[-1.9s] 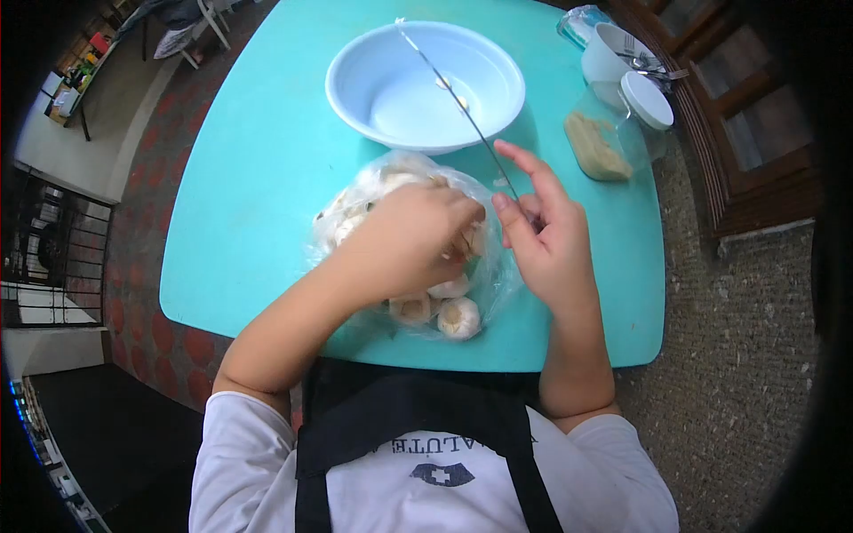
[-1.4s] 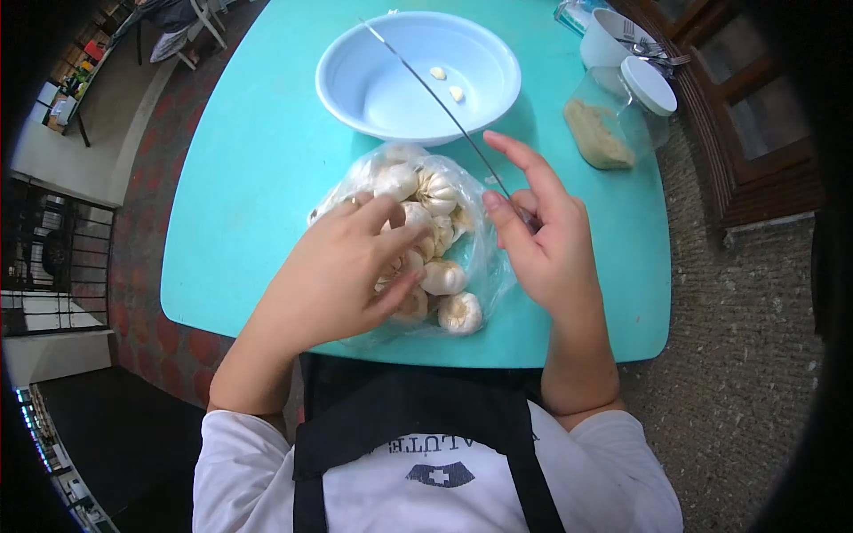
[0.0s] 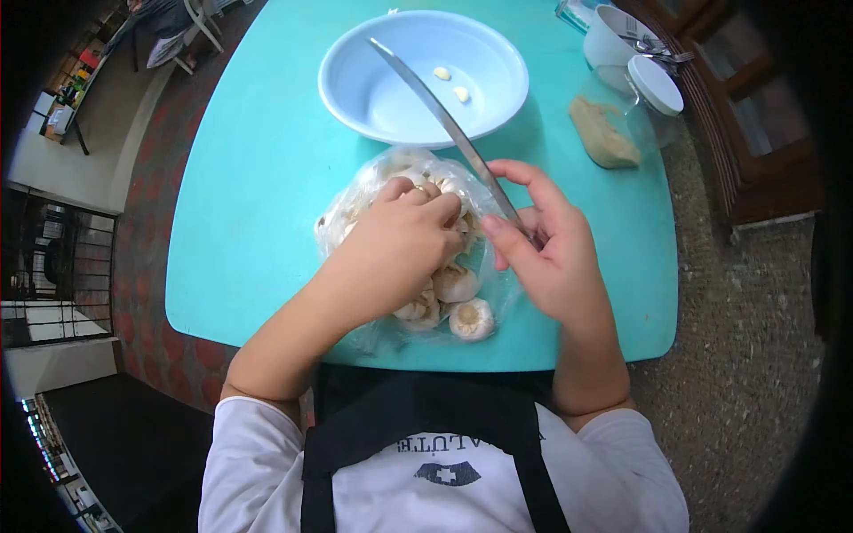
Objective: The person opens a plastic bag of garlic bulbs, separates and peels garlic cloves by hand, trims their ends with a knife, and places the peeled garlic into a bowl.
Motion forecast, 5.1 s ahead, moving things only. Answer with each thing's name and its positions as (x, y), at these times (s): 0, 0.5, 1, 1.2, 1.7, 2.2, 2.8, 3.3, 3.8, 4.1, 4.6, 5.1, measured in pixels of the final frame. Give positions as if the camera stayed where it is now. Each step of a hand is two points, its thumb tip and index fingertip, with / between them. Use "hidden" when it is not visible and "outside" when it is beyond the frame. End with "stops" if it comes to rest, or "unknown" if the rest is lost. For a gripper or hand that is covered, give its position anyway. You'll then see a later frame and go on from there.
large kitchen knife: (460, 139) (451, 136) (379, 192) (386, 194) (384, 253) (382, 250) (383, 247) (391, 208) (392, 186) (400, 186) (473, 148) (412, 183)
garlic clove: hidden (423, 267) (402, 234) (415, 230) (422, 224) (426, 220) (428, 217) (415, 221) (399, 225) (405, 226) (390, 229) (398, 221)
left hand: (437, 256)/(454, 243) (409, 278)/(410, 254) (405, 249)/(399, 222) (409, 246)/(414, 220) (411, 232)/(426, 208) (417, 221)/(431, 204) (414, 242)/(432, 206) (416, 242)/(432, 218) (412, 230)/(401, 198) (420, 253)/(403, 200) (395, 261)/(390, 202) (397, 241)/(392, 191)
right hand: (490, 223)/(491, 179) (498, 233)/(489, 186) (450, 267)/(422, 199) (451, 274)/(432, 204) (430, 298)/(436, 201) (429, 295)/(435, 196) (432, 288)/(437, 196) (446, 266)/(440, 196) (453, 252)/(422, 215) (462, 251)/(425, 222) (513, 212)/(477, 186) (469, 242)/(436, 207)

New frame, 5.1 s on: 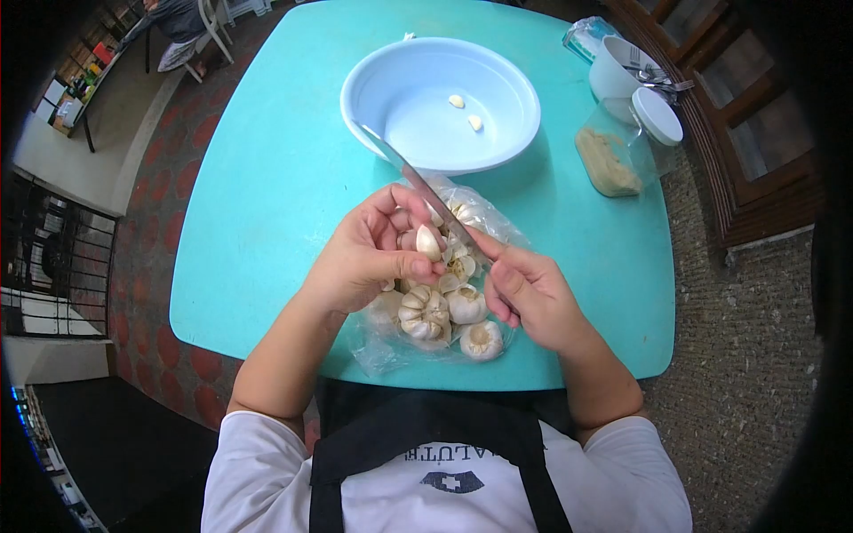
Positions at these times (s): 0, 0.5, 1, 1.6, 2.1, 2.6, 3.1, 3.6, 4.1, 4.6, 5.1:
large kitchen knife: (440, 209) (412, 286) (409, 291) (445, 213) (496, 183) (416, 278) (409, 277) (413, 268) (445, 209) (443, 207) (440, 216)
garlic clove: (428, 244) (439, 251) (441, 258) (439, 249) (439, 256) (442, 243) stops
left hand: (428, 263)/(422, 216) (423, 253)/(426, 231) (422, 266)/(425, 240) (437, 261)/(434, 225) (431, 272)/(439, 228) (423, 254)/(430, 217) (424, 247)/(430, 223) (433, 254)/(429, 225) (438, 266)/(437, 226) (439, 264)/(436, 227) (430, 242)/(439, 221)
right hand: (492, 266)/(460, 233) (468, 330)/(472, 234) (461, 338)/(460, 247) (503, 282)/(463, 256) (540, 245)/(494, 263) (471, 323)/(467, 236) (462, 326)/(455, 241) (471, 313)/(454, 246) (502, 272)/(466, 241) (502, 269)/(470, 240) (494, 279)/(483, 228)

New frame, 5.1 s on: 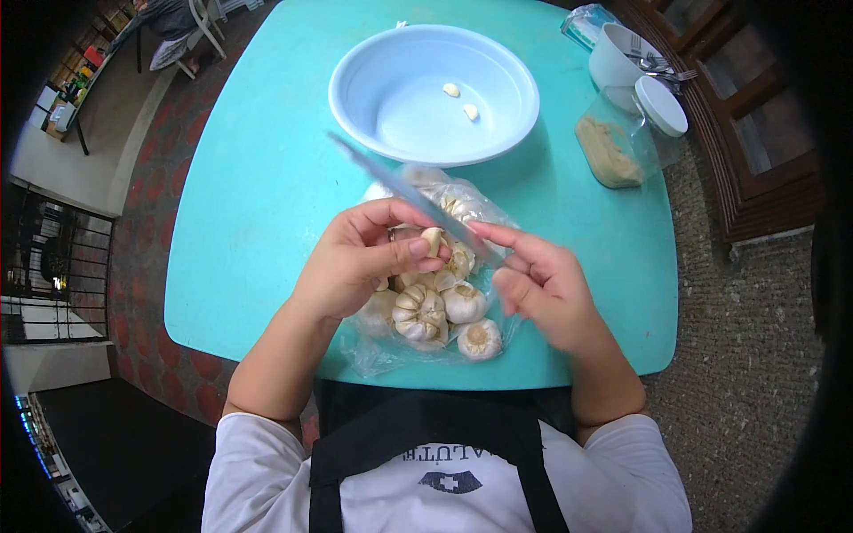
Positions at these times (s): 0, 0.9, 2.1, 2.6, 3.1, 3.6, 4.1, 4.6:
large kitchen knife: (433, 213) (454, 203) (463, 182) (425, 218) (408, 261) (409, 262) (409, 260) (430, 204)
garlic clove: (432, 243) (436, 260) (409, 216) (400, 218) (437, 237) stops
left hand: (422, 242)/(432, 219) (429, 259)/(433, 245) (399, 215)/(402, 195) (405, 220)/(405, 198) (419, 240)/(420, 220) (421, 238)/(419, 228) (413, 238)/(415, 234) (425, 242)/(426, 220)
right hand: (491, 280)/(479, 225) (510, 258)/(479, 270) (517, 256)/(480, 233) (485, 283)/(482, 238) (465, 315)/(467, 227) (467, 315)/(464, 230) (467, 315)/(461, 229) (498, 292)/(466, 236)

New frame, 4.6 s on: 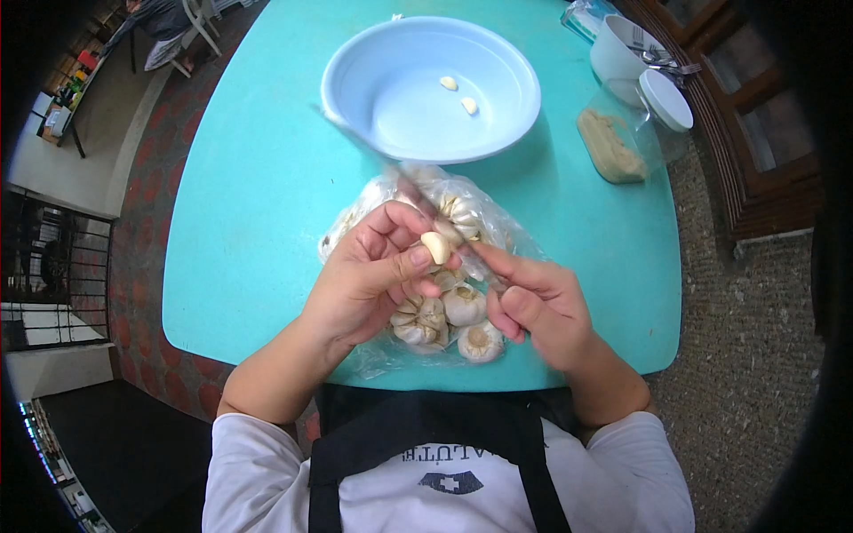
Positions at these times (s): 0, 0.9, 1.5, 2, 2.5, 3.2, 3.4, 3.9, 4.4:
large kitchen knife: (426, 207) (432, 204) (397, 297) (399, 282) (409, 287) (457, 257) (455, 225) (468, 207) (486, 197)
garlic clove: (436, 247) (431, 240) (436, 256) (430, 253) (428, 259) (416, 258) (418, 261) (418, 267) (395, 246)
left hand: (421, 247)/(423, 222) (419, 248)/(420, 214) (413, 261)/(422, 235) (415, 257)/(415, 239) (422, 261)/(423, 247) (429, 270)/(424, 242) (430, 275)/(422, 245) (424, 278)/(431, 240) (407, 259)/(411, 226)
right hand: (499, 300)/(465, 239) (499, 290)/(479, 226) (461, 345)/(458, 245) (460, 332)/(451, 246) (464, 331)/(453, 243) (477, 309)/(461, 246) (501, 294)/(474, 240) (515, 289)/(475, 242) (529, 273)/(494, 221)

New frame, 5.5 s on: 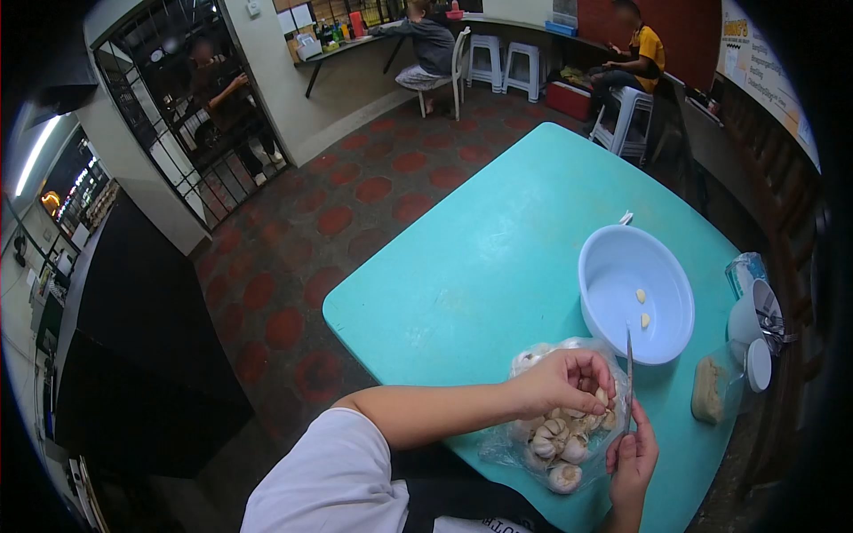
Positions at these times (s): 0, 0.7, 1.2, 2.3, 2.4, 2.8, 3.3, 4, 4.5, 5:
large kitchen knife: (629, 393) (622, 388) (589, 414) (670, 381) (667, 378) (653, 382) (643, 387) (661, 409) (673, 412) (681, 416)
garlic clove: (601, 397) (578, 358) (572, 396) (627, 340) (632, 335) stops
partial garlic bulb: hidden hidden hidden hidden (569, 399) (566, 400) (572, 406) (606, 463) (602, 473) (619, 458)
left hand: (595, 412)/(602, 389) (601, 360)/(608, 330) (604, 395)/(617, 354) (565, 436)/(577, 420) (552, 449)/(570, 425) (536, 414)/(562, 394) (558, 419)/(574, 387) (586, 479)/(605, 451) (590, 496)/(595, 480) (592, 450)/(599, 444)
right hand: (633, 434)/(633, 401) (615, 437)/(633, 398) (591, 453)/(630, 401) (662, 433)/(664, 398) (660, 434)/(663, 398) (648, 438)/(658, 403) (638, 440)/(649, 404) (621, 454)/(644, 410) (623, 459)/(639, 420) (638, 446)/(653, 411)

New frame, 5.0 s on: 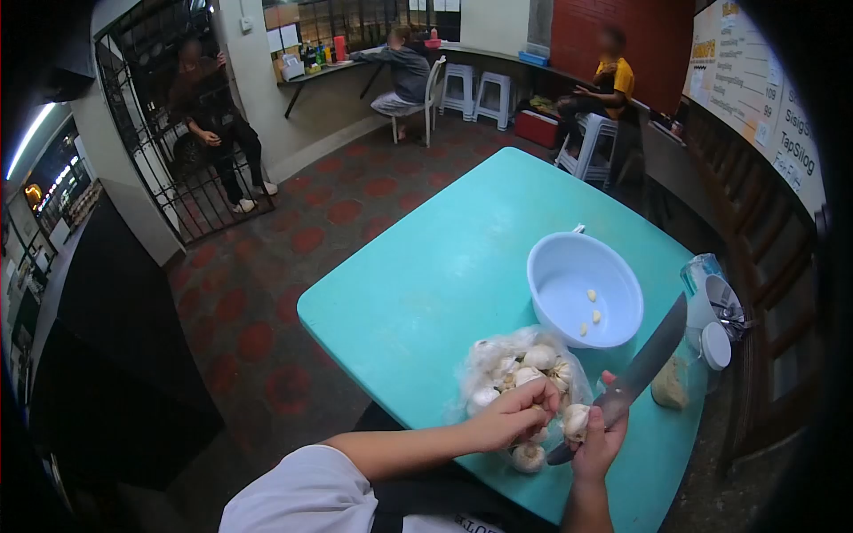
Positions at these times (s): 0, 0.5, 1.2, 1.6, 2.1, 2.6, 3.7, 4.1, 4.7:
large kitchen knife: (632, 381) (591, 375) (606, 368) (609, 362) (613, 360) (613, 361) (631, 364) (630, 367) (605, 360)
partial garlic bulb: (576, 424) (548, 421) (513, 378) hidden hidden hidden hidden hidden hidden
garlic clove: hidden hidden hidden hidden hidden hidden (569, 393) (560, 359) hidden
left hand: (547, 416)/(553, 411) (550, 435)/(558, 395) (498, 360)/(512, 336) (574, 360)/(585, 339) (570, 392)/(570, 388) (564, 422)/(592, 344) (567, 404)/(584, 378) (563, 368)/(575, 353) (562, 368)/(560, 378)
right hand: (592, 410)/(604, 382) (569, 426)/(589, 377) (595, 405)/(600, 373) (592, 402)/(602, 372) (591, 399)/(609, 370) (564, 414)/(608, 369) (582, 406)/(617, 374) (586, 403)/(623, 370) (569, 408)/(601, 370)

